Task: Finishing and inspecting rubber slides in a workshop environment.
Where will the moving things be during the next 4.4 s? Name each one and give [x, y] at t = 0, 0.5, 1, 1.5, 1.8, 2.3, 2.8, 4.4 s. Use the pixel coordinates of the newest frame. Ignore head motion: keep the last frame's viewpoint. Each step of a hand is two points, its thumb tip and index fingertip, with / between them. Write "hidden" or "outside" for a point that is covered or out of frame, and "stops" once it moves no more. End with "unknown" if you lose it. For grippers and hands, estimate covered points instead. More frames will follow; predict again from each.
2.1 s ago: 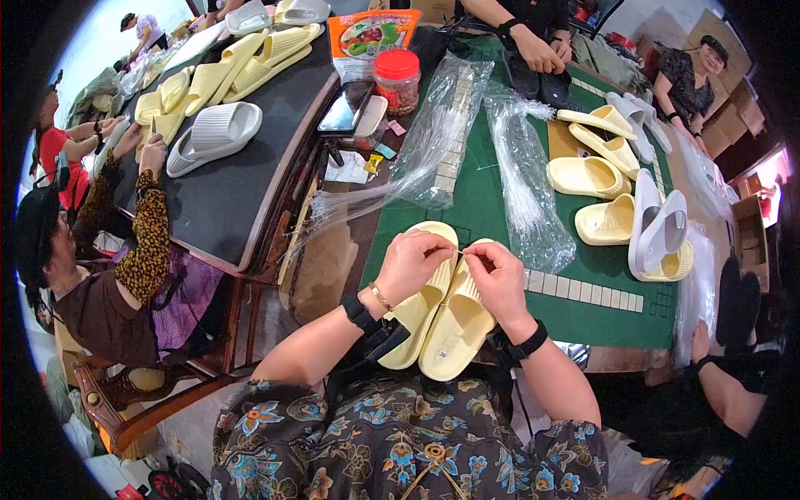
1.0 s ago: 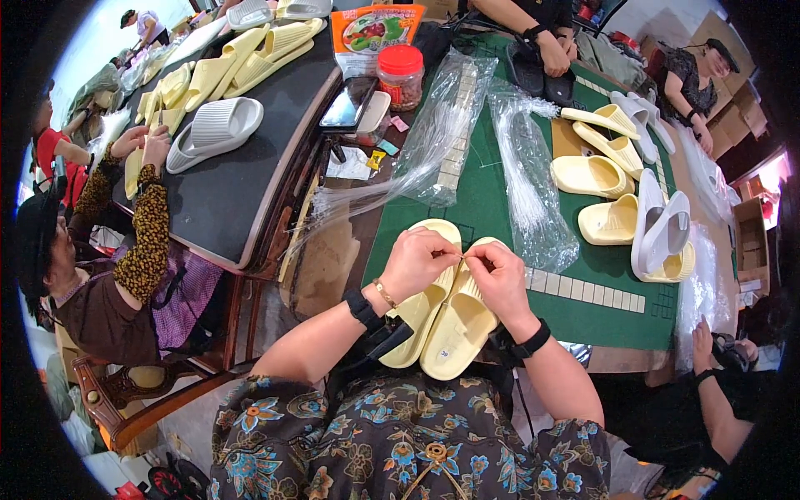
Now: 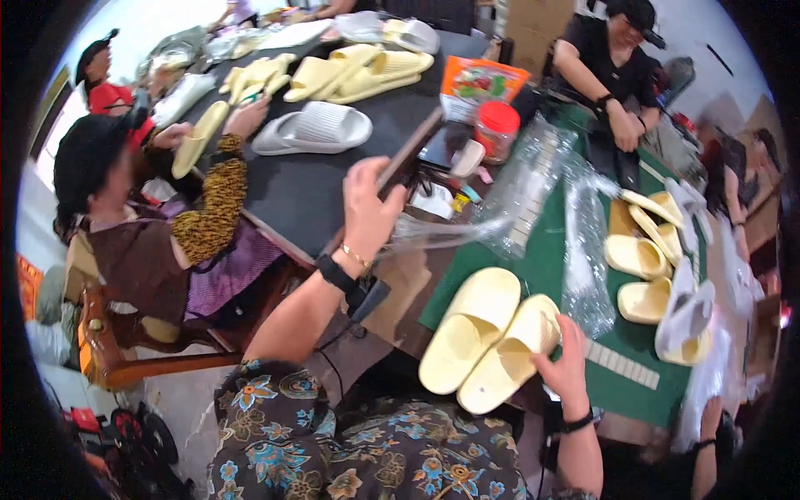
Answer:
pale yellow slide: [469, 329] [518, 331] [660, 283] [654, 291] stops
pale yellow slide with size sticker: [510, 354] [613, 347] [674, 343] [670, 348] stops
white ribbed slide: [325, 127] [317, 127] [347, 127] [510, 341] [518, 354] [588, 344] [473, 345] [467, 336]
white ribbed slide: [286, 136] [277, 133] [288, 142] [470, 288] [485, 295] [504, 304] [504, 304] [522, 342]
left hand: [399, 192]/[385, 162] [316, 132]/[277, 113] [322, 156]/[302, 130] [492, 365]/[503, 334] [479, 320]/[474, 276] [492, 354]/[492, 299] [420, 335]/[438, 319] [453, 234]/[450, 233]
right hand: [534, 358]/[559, 318] [643, 344]/[653, 317] [683, 338]/[705, 328] [537, 351]/[542, 328] [555, 367]/[557, 347] [583, 396]/[599, 367] [530, 363]/[540, 343] [530, 384]/[542, 365]

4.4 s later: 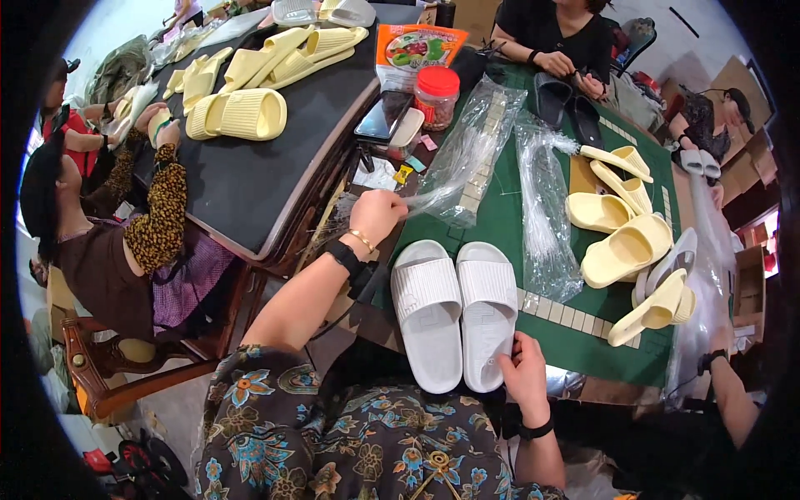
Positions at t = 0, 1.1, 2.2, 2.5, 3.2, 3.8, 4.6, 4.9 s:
thin clear plastic tie: [408, 207] [474, 326] [450, 387] [457, 340] [453, 265] [461, 253] [460, 258] [460, 260]
left hand: [402, 209]/[400, 208] [451, 326]/[465, 316] [415, 386]/[431, 377] [418, 351]/[437, 338] [399, 249]/[380, 249] [416, 242]/[421, 224] [451, 259]/[455, 243] [451, 264]/[455, 252]
right hand: [503, 357]/[514, 336] [479, 338]/[485, 313] [468, 400]/[471, 400] [473, 354]/[476, 355] [514, 280]/[512, 274] [501, 256]/[501, 241] [470, 265]/[470, 261] [468, 266]/[468, 263]

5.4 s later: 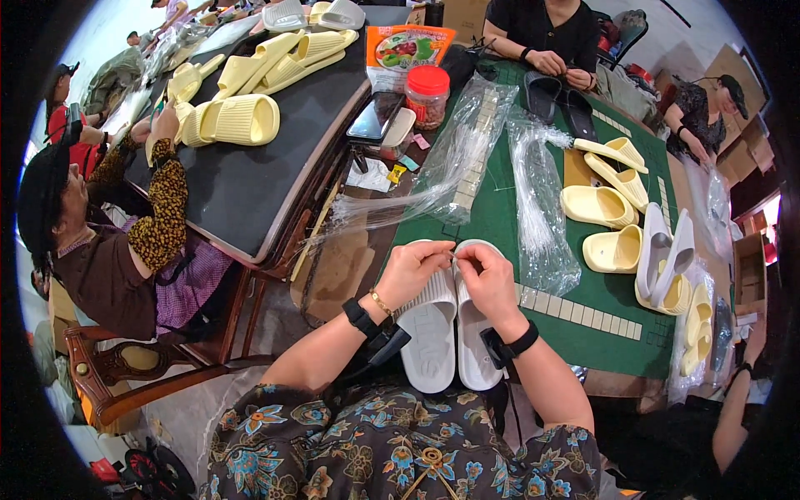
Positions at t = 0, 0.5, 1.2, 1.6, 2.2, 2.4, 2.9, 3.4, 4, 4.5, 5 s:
thin clear plastic tie: [452, 255] [451, 256] [454, 256] [454, 258] [456, 257] [459, 255] [468, 254] [469, 254] [469, 252] [472, 254] hidden
left hand: [441, 257]/[449, 245] [444, 259]/[448, 249] [447, 262]/[450, 250] [445, 260]/[450, 251] [449, 262]/[452, 256] [454, 259]/[455, 255] [461, 260]/[460, 256] [467, 260]/[464, 256] [467, 259]/[464, 256] [471, 264]/[468, 261] [308, 134]/[297, 117]
right hand: [463, 261]/[463, 257] [461, 261]/[462, 258] [460, 261]/[461, 258] [461, 261]/[461, 258] [466, 262]/[465, 260] [468, 263]/[467, 259] [475, 260]/[475, 252] [475, 258]/[475, 252] [473, 256]/[473, 250] [475, 259]/[478, 256] [495, 286]/[497, 284]

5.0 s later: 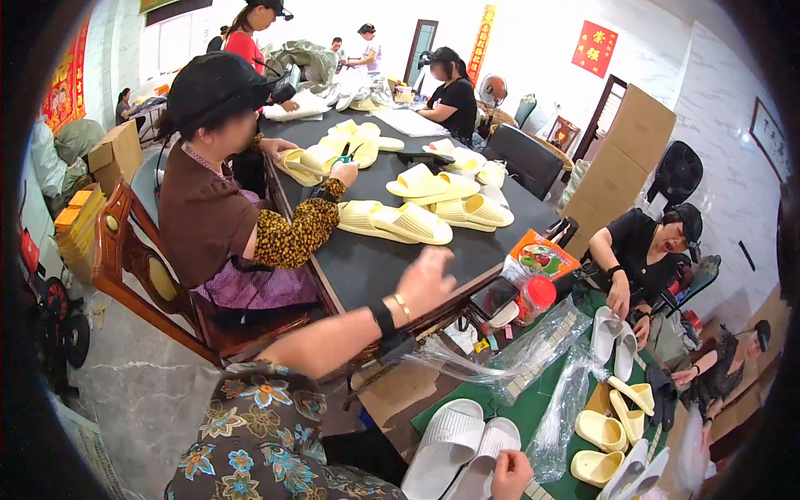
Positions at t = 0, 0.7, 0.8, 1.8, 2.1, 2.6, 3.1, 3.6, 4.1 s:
white ribbed slide: [444, 450] [448, 446] [450, 446] [639, 433] stops
white ribbed slide: [485, 464] [497, 448] [499, 448] [621, 473] stops
pale yellow ribbed slide: [411, 224] [411, 235] [413, 236] [413, 298] [438, 443] [476, 462] [479, 442] [443, 444] [443, 450]
pale yellow ribbed slide: [365, 220] [362, 215] [363, 214] [414, 229] [502, 394] [555, 451] [562, 468] [489, 474] [484, 469]
left hand: [449, 281]/[448, 262] [377, 236]/[378, 232] [377, 238]/[378, 233] [399, 239]/[409, 224] [490, 401]/[520, 397] [474, 429]/[493, 404] [433, 423]/[438, 412] [468, 403]/[470, 393] [470, 415]/[473, 401]
right hand: [504, 454]/[505, 453] [468, 455]/[474, 465] [469, 455]/[475, 466] [555, 472]/[556, 476] [534, 442]/[522, 436] [571, 464]/[565, 451] [576, 485]/[572, 472] [521, 465]/[520, 458] [499, 472]/[505, 462]

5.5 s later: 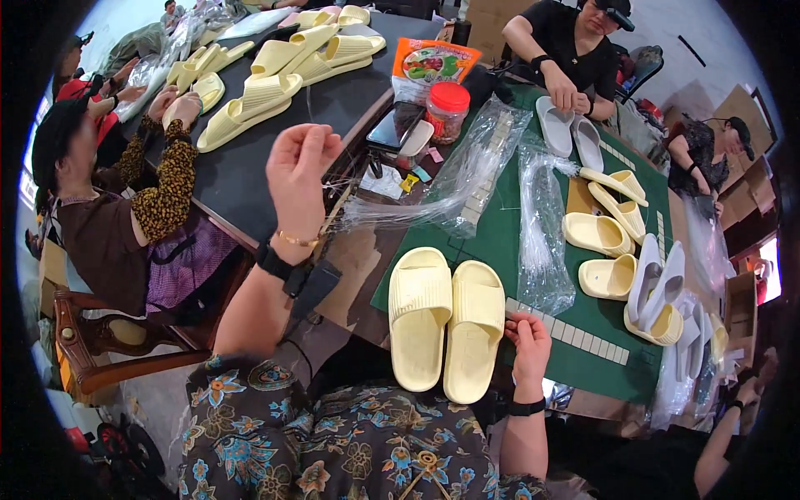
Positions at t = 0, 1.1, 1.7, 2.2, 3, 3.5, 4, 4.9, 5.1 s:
thin clear plastic tie: [328, 181] [445, 309] [576, 310] [578, 323] [585, 326] [617, 346] [613, 345] [581, 351] [551, 360]
left hand: [315, 128]/[323, 131] [428, 309]/[428, 303] [376, 267]/[376, 263] [396, 272]/[419, 256] [421, 246]/[427, 249] [381, 223]/[390, 220] [377, 247]/[386, 240] [395, 245]/[402, 222] [437, 321]/[458, 288]
right hand: [522, 321]/[515, 315] [457, 316]/[450, 305] [539, 311]/[523, 313] [550, 318]/[534, 318] [552, 325]/[533, 329] [610, 336]/[593, 340] [608, 340]/[591, 344] [559, 349]/[542, 359] [513, 375]/[498, 383]

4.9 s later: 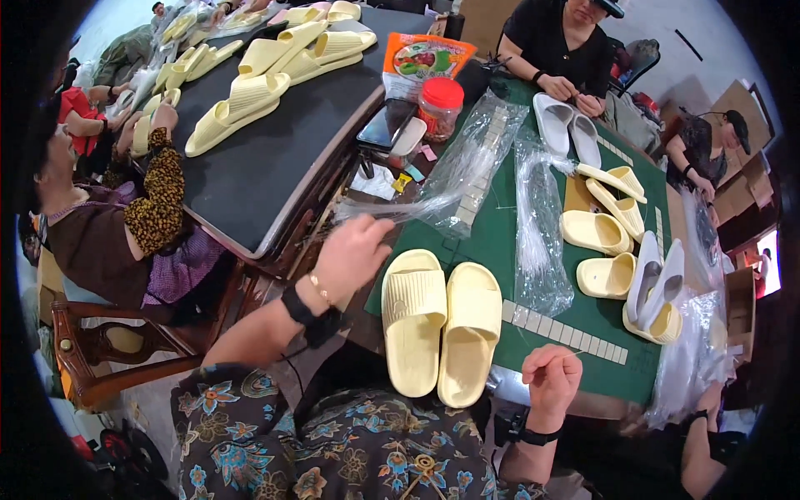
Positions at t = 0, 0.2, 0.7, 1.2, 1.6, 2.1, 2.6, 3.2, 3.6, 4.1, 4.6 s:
thin clear plastic tie: [578, 354] [547, 364] [560, 369] [482, 361] [446, 385] [435, 416] [440, 422] [442, 403] [450, 328] [440, 271] [461, 263]
left hand: [383, 249]/[390, 225] [429, 327]/[449, 292] [447, 340]/[457, 323] [447, 322]/[443, 314] [413, 394]/[416, 384] [401, 423]/[400, 416] [408, 425]/[402, 418] [405, 406]/[404, 399] [417, 346]/[426, 331] [380, 253]/[376, 252] [404, 241]/[409, 232]
right hand: [556, 352]/[538, 363] [508, 381]/[493, 389] [530, 384]/[511, 400] [493, 363]/[507, 331] [462, 387]/[464, 383] [446, 422]/[452, 425] [454, 433]/[457, 433] [458, 404]/[458, 405] [466, 346]/[465, 325] [499, 290]/[496, 278] [506, 278]/[507, 263]

